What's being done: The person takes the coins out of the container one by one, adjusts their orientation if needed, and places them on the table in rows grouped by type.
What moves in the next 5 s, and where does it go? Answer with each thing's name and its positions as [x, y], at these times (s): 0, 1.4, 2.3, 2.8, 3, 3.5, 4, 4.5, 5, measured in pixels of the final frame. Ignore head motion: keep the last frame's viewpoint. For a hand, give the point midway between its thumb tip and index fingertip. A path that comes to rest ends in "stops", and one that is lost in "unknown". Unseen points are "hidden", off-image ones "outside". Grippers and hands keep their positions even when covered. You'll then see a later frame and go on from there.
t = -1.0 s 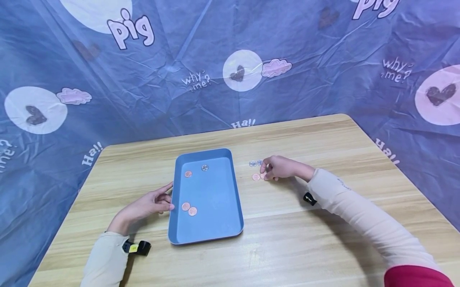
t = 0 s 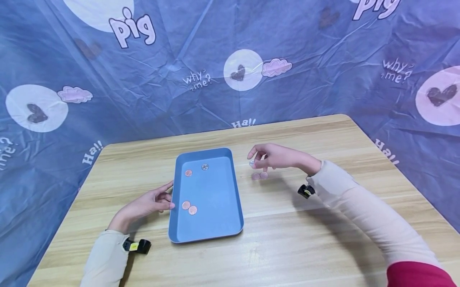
right hand: [256, 163] [194, 177] [182, 191] [183, 200] [183, 202] [185, 205] [186, 206] stops

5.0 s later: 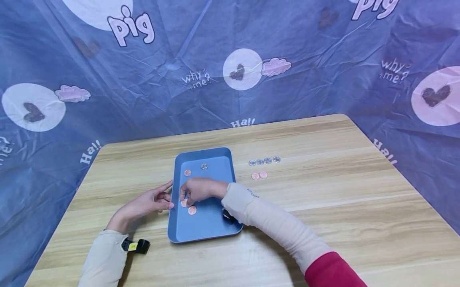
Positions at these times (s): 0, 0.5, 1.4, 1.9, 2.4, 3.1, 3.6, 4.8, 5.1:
copper coin: [184, 203] [185, 200] [186, 198] [185, 199] [181, 199] [175, 197] [184, 188] [222, 171] [236, 168]
right hand: [188, 206] [189, 204] [189, 204] [186, 202] [182, 201] [175, 199] [184, 191] [225, 174] [239, 169]

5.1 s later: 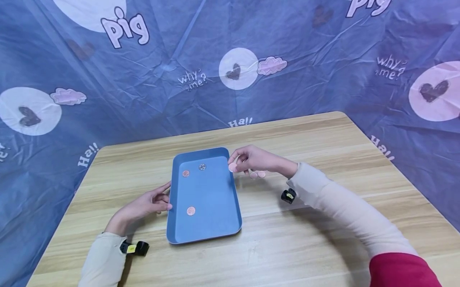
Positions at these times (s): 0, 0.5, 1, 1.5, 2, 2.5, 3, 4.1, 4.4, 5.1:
copper coin: [233, 167] [251, 164] [259, 165] [266, 168] [269, 170] stops
right hand: [236, 169] [254, 166] [264, 166] [271, 169] [274, 171] [274, 173] [275, 173] [275, 173] [275, 168] [254, 160]

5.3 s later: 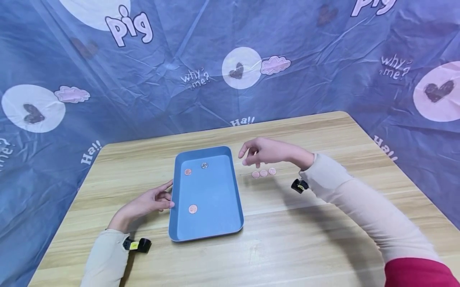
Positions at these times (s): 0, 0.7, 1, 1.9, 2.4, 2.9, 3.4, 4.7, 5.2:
right hand: [247, 162] [208, 174] [198, 186] [188, 203] [191, 212] stops

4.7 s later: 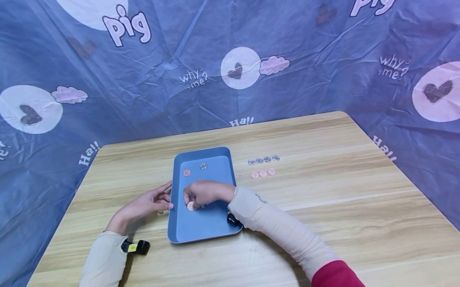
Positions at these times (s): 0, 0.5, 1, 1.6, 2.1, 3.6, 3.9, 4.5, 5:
copper coin: [192, 206] [191, 206] [189, 207] [183, 191] [188, 181] [258, 157] [269, 158] [279, 166] [281, 169]
right hand: [194, 210] [192, 211] [189, 211] [183, 193] [190, 181] [262, 157] [274, 158] [285, 167] [286, 170]

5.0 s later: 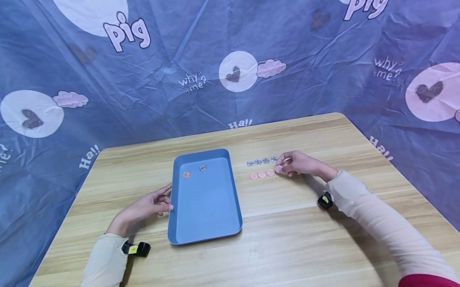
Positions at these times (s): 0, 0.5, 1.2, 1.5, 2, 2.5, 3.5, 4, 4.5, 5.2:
right hand: [284, 170] [283, 172] [282, 173] [283, 174] [286, 169] [288, 158] [257, 142] [229, 143] [213, 151] [200, 160]

